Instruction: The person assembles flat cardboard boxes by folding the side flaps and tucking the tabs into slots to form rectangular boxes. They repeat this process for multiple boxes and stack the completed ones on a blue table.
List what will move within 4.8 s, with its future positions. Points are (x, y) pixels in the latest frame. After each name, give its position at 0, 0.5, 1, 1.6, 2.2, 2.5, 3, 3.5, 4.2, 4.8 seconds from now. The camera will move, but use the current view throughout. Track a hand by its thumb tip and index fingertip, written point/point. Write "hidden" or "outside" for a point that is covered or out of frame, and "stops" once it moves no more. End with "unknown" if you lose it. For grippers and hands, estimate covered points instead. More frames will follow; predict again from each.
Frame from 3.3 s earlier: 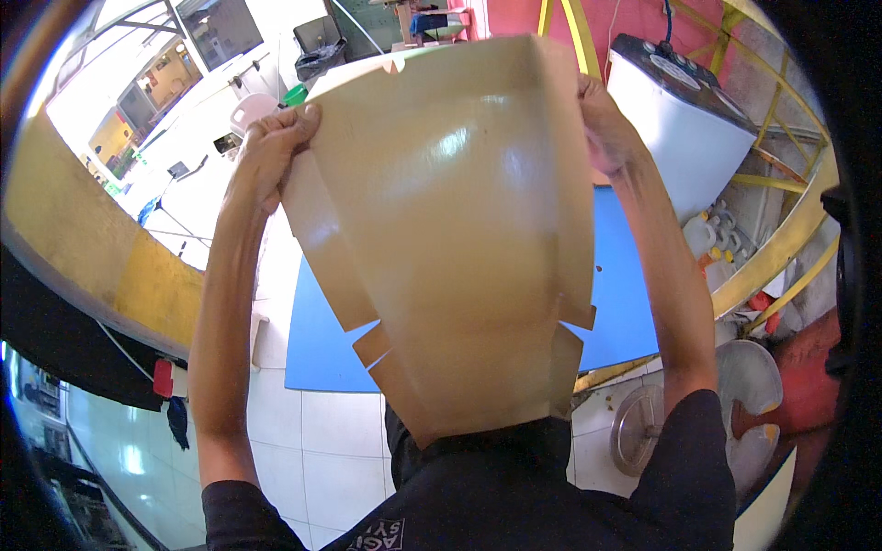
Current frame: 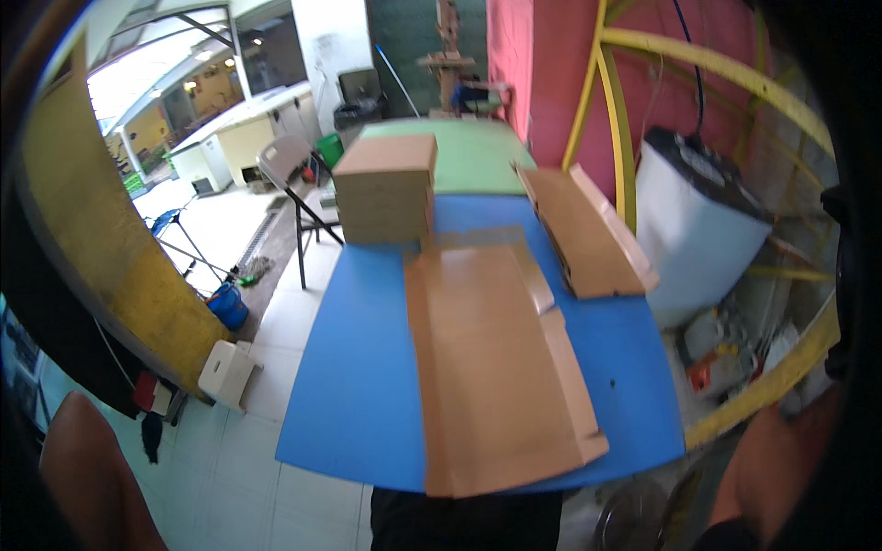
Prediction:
brown cardboard box blank: (496, 351) (496, 351) (496, 351) (496, 348) (504, 386) (491, 386) (502, 394) (526, 426) (452, 436) (521, 397)

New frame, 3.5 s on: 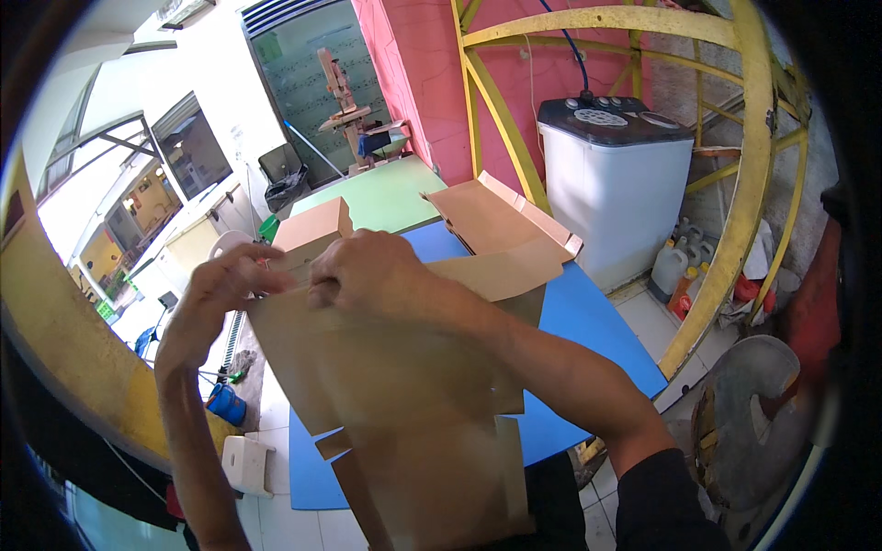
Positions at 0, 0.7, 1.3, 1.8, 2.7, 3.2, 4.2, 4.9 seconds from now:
brown cardboard box blank: (413, 399) (357, 419) (401, 379) (385, 385) (398, 402) (398, 400) (412, 398) (419, 411)
left hand: (268, 274)/(279, 265) (241, 325)/(247, 333) (262, 359)/(275, 303) (274, 285)/(284, 288) (285, 360)/(312, 344) (286, 336)/(310, 326) (333, 379)/(354, 381) (365, 405)/(370, 406)
right hand: (319, 297)/(321, 287) (451, 290)/(428, 266) (453, 211)/(453, 206) (464, 227)/(423, 208) (443, 236)/(437, 237) (480, 285)/(458, 302) (457, 324)/(455, 336) (471, 371)/(473, 367)

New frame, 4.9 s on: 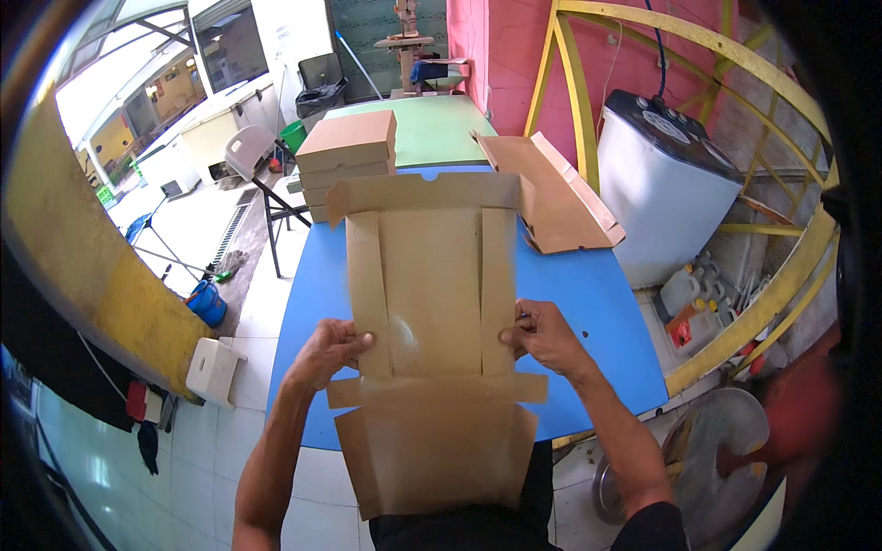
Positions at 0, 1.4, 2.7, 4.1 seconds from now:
left hand: (377, 339)/(379, 341) (367, 335)/(391, 344) (383, 425)/(398, 446) (374, 441)/(403, 452)
right hand: (500, 329)/(502, 326) (497, 324)/(501, 339) (516, 385)/(508, 397) (515, 441)/(507, 422)

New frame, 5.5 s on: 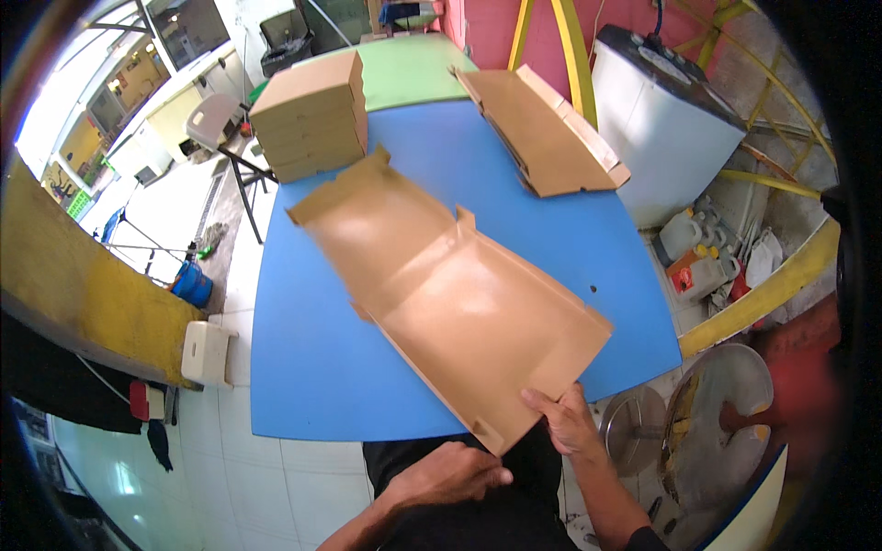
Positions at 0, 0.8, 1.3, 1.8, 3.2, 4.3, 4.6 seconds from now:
brown cardboard box blank: (438, 292) (553, 273) (446, 319) (428, 372) (336, 277) (407, 307) (398, 311)
left hand: (508, 470)/(489, 480) outside (293, 145)/(299, 115) (307, 226)/(300, 225) (152, 166)/(152, 196) (501, 379)/(513, 359) (537, 366)/(545, 349)
right hand: (528, 391)/(528, 371) (645, 40)/outside (598, 147)/(590, 84) (560, 142)/(532, 84) (638, 126)/(626, 107) (584, 343)/(580, 336) (581, 346)/(576, 321)

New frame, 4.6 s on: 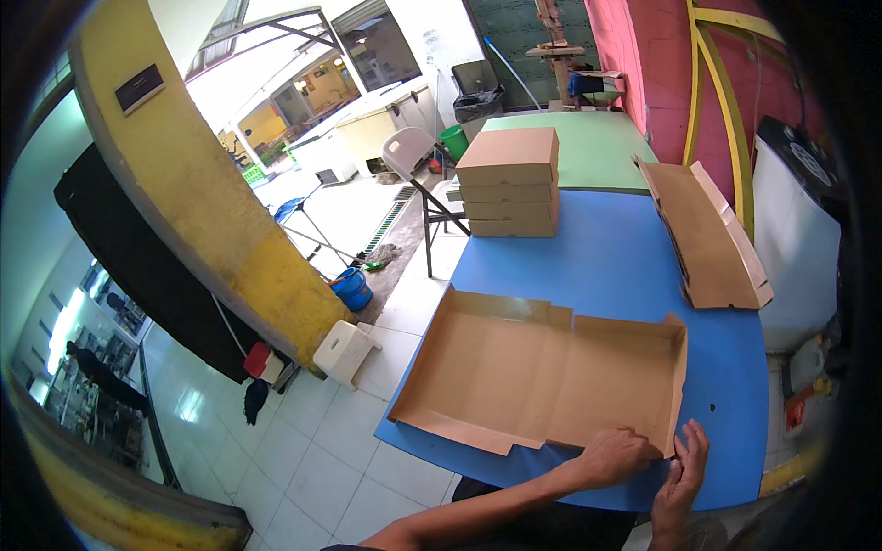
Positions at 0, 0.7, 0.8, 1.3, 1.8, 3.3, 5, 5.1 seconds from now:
brown cardboard box blank: (549, 379) (560, 387) (572, 394) (581, 391) (580, 392) (577, 386) (591, 360) (590, 362)
left hand: (642, 462)/(653, 449) (676, 462)/(673, 453) (677, 459)/(675, 452) (679, 438)/(670, 432) (675, 429)/(666, 429) (673, 428)/(661, 433) (597, 521)/(608, 495) (603, 517)/(613, 494)
right hand: (683, 453)/(687, 430) (669, 461)/(683, 451) (667, 464)/(680, 453) (668, 464)/(684, 455) (671, 452)/(682, 450) (668, 452)/(682, 447) (629, 481)/(642, 465) (623, 479)/(637, 465)

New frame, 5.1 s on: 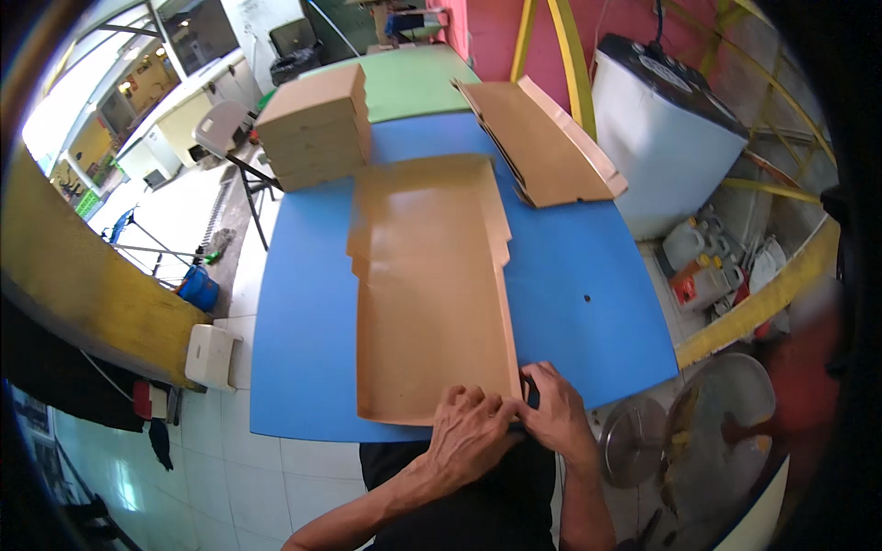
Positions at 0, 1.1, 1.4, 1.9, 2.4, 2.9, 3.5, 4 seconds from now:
brown cardboard box blank: (430, 282) (418, 280) (416, 278) (416, 279) (417, 279) (416, 281) (405, 275) (345, 316)
left hand: (513, 435)/(510, 409) (445, 400)/(435, 406) (440, 398)/(437, 403) (457, 399)/(456, 396) (466, 396)/(462, 390) (472, 397)/(458, 395) (440, 405)/(434, 396) (368, 434)/(354, 384)
right hand: (515, 391)/(524, 373) (461, 400)/(472, 374) (462, 399)/(472, 372) (464, 392)/(477, 363) (465, 389)/(478, 364) (468, 391)/(479, 357) (451, 419)/(454, 379) (532, 346)/(521, 315)

